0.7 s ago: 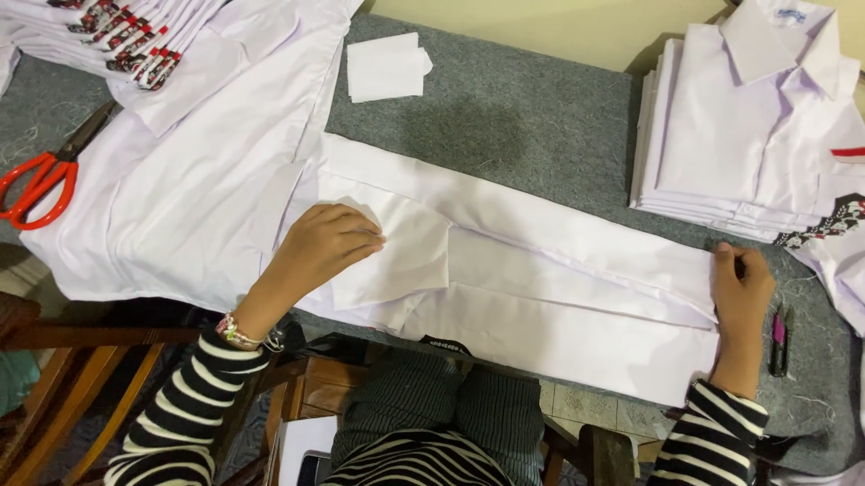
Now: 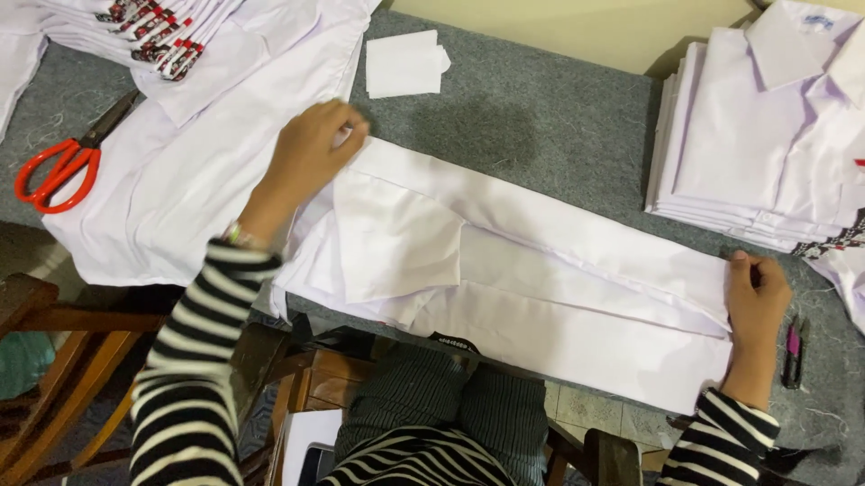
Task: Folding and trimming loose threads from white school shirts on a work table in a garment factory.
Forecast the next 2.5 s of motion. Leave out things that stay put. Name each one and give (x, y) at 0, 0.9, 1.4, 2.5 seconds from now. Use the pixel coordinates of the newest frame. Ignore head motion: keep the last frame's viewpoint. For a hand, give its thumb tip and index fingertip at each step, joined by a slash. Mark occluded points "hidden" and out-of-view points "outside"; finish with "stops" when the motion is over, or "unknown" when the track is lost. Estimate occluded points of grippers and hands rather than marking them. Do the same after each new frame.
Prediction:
left hand: (363, 129)/(356, 136) (368, 251)/(372, 234) (375, 199)/(376, 204) (324, 104)/(309, 135)

